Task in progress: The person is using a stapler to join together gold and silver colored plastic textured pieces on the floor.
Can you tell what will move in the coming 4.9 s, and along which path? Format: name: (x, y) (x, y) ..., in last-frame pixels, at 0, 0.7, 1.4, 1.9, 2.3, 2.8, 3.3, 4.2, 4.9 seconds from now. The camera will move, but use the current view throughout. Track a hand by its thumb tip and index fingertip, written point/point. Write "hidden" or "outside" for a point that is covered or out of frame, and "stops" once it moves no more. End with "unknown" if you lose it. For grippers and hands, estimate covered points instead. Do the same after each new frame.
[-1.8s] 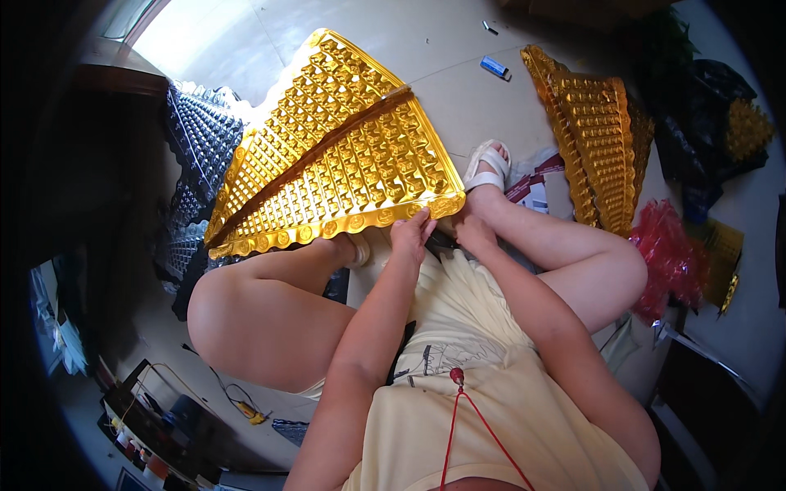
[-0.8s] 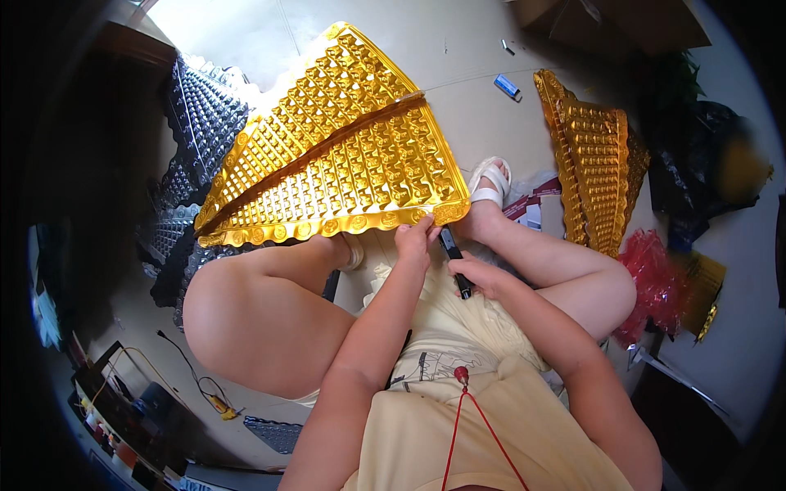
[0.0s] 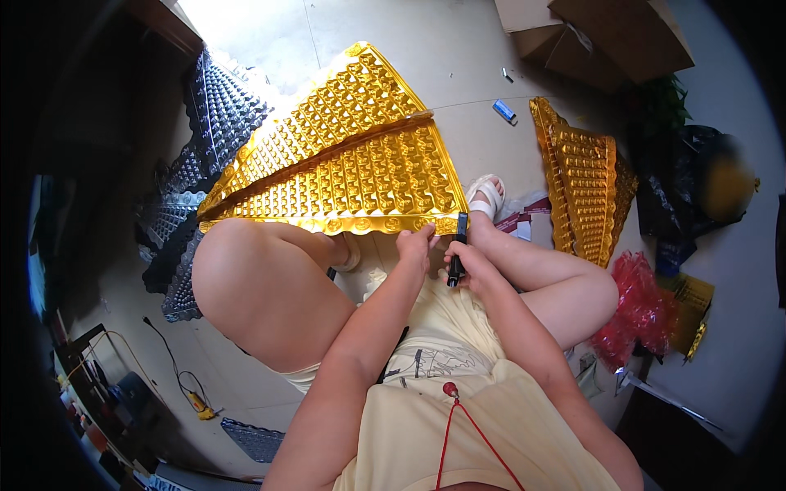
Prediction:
gold textured plastic cone: (341, 153) (343, 152) (343, 153) (342, 155) (342, 155) (341, 155) (345, 153) (348, 155) (359, 152)
black stapler: (458, 249) (456, 249) (455, 251) (454, 252) (456, 251) (457, 247) (473, 229) (433, 237) (454, 227)
left hand: (431, 222)/(425, 224) (430, 225)/(421, 227) (429, 226)/(422, 228) (429, 227)/(421, 229) (430, 225)/(422, 229) (431, 224)/(422, 228) (391, 216)/(389, 218) (400, 217)/(396, 218) (378, 211)/(379, 213)
right hand: (447, 251)/(448, 258) (440, 249)/(445, 251) (438, 250)/(443, 254) (439, 249)/(442, 258) (437, 251)/(443, 258) (441, 248)/(448, 255) (456, 239)/(462, 245) (416, 239)/(424, 248) (438, 225)/(442, 238)

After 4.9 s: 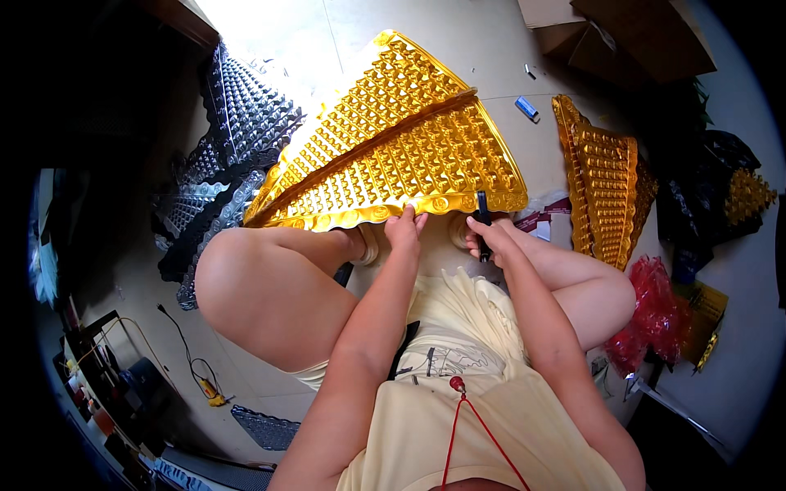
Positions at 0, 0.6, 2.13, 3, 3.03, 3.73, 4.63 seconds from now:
gold textured plastic cone: (391, 145) (391, 145) (439, 147) (438, 147) (439, 147) (458, 148) (464, 146)
black stapler: (483, 223) (440, 229) (469, 232) (453, 219) (455, 217) (431, 238) (445, 234)
left hand: (408, 204)/(408, 207) (413, 205)/(412, 214) (417, 208)/(412, 207) (408, 209)/(408, 211) (405, 208)/(406, 211) (404, 213)/(404, 215) (366, 216)/(362, 214)
right hand: (468, 221)/(471, 233) (424, 225)/(428, 238) (457, 225)/(458, 240) (445, 234)/(453, 237) (446, 234)/(455, 236) (418, 231)/(419, 243) (432, 242)/(444, 249)

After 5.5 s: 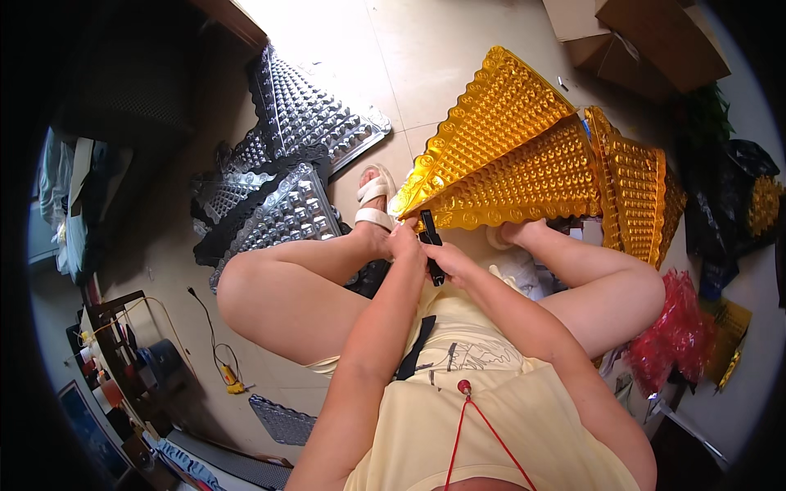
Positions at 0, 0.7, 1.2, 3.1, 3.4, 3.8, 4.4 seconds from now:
gold textured plastic cone: (504, 153) (511, 148) (542, 123) (444, 74) (429, 128) (435, 153) (434, 147)
black stapler: (431, 244) (437, 240) (465, 236) (496, 245) stops
left hand: (414, 219)/(414, 218) (405, 214)/(401, 207) (424, 118)/(422, 115) (261, 157)/(270, 138) (404, 169)/(411, 169) (393, 186)/(394, 186) (465, 205)/(464, 206)
right hand: (419, 242)/(422, 255) (429, 255)/(442, 254) (466, 255)/(480, 237) (484, 133)/(482, 129) (425, 183)/(425, 178) (533, 189)/(545, 183) (516, 198)/(510, 197)

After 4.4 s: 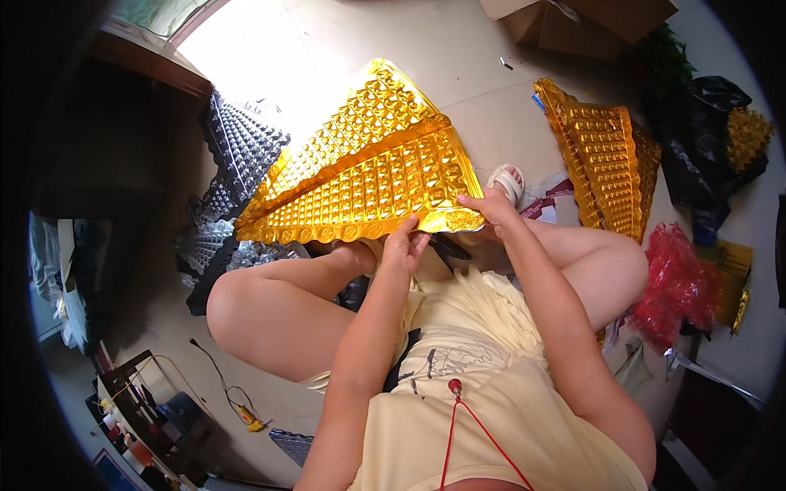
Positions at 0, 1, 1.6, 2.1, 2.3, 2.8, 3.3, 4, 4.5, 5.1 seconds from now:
gold textured plastic cone: (368, 166) (373, 162) (379, 158) (382, 157) (373, 159) (374, 160) (373, 159) (373, 158) (371, 158) (378, 159)
black stapler: (450, 249) (450, 249) (453, 261) (456, 270) (456, 273) (478, 253) (484, 242) (483, 242) (491, 236) (471, 247)
left hand: (412, 215)/(413, 215) (443, 219)/(439, 216) (447, 213)/(442, 210) (450, 212)/(446, 210) (447, 212)/(442, 211) (451, 212)/(445, 210) (451, 215)/(446, 213) (452, 218)/(446, 218) (429, 214)/(429, 216) (418, 213)/(414, 218)
right hand: (460, 197)/(456, 196) (473, 201)/(475, 208) (444, 261)/(451, 249) (438, 257)/(442, 245) (441, 263)/(440, 269) (472, 267)/(474, 273) (474, 249)/(472, 255) (467, 245)/(471, 254) (477, 245)/(485, 251) (462, 242)/(465, 254)

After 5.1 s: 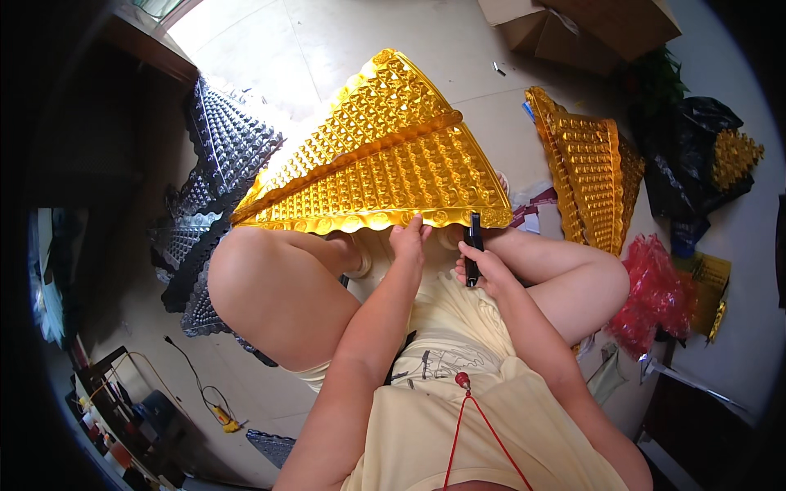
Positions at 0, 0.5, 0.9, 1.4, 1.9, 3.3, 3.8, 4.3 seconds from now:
gold textured plastic cone: (381, 157) (382, 159) (384, 159) (394, 162) (396, 163) (427, 167) stops
black stapler: (473, 248) (460, 241) (474, 231) (436, 254) (431, 244) (431, 257) (424, 254) (424, 254)
left hand: (418, 213)/(413, 218) (423, 216)/(418, 222) (393, 215)/(392, 218) (408, 218)/(408, 222) (411, 219)/(413, 231) (392, 225)/(393, 227) (400, 231)/(400, 235) (399, 234)/(397, 239)
right hand: (462, 243)/(463, 255) (445, 244)/(452, 251) (459, 244)/(467, 248) (424, 252)/(427, 262) (415, 246)/(419, 256) (420, 251)/(423, 260) (405, 255)/(411, 261) (409, 261)/(416, 265)

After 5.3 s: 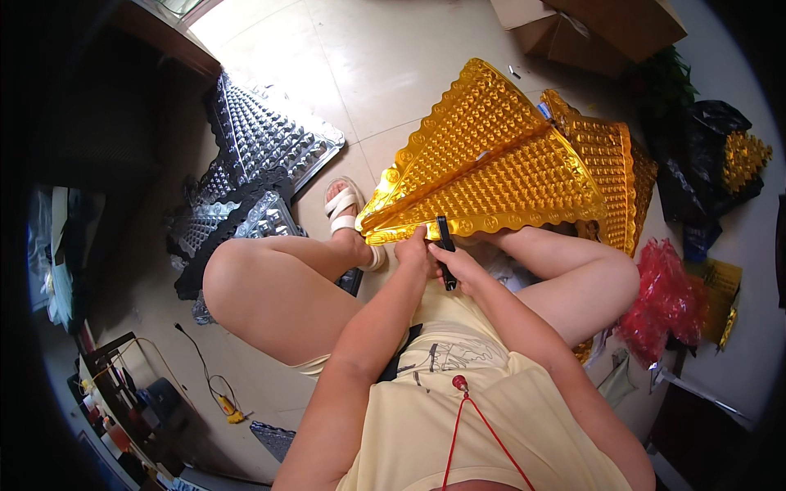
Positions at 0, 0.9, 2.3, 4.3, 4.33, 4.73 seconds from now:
gold textured plastic cone: (485, 163) (486, 161) (523, 144) (600, 198) (600, 192) (622, 218)
left hand: (422, 223)/(422, 231) (400, 227)/(398, 228) (382, 169)/(377, 156) (283, 260)/(272, 245) (285, 265)/(274, 251) (340, 307)/(333, 304)
right hand: (431, 247)/(434, 258) (438, 254)/(443, 262) (429, 261)/(446, 251) (603, 233)/(604, 235) (601, 229)/(601, 231) (554, 212)/(556, 212)

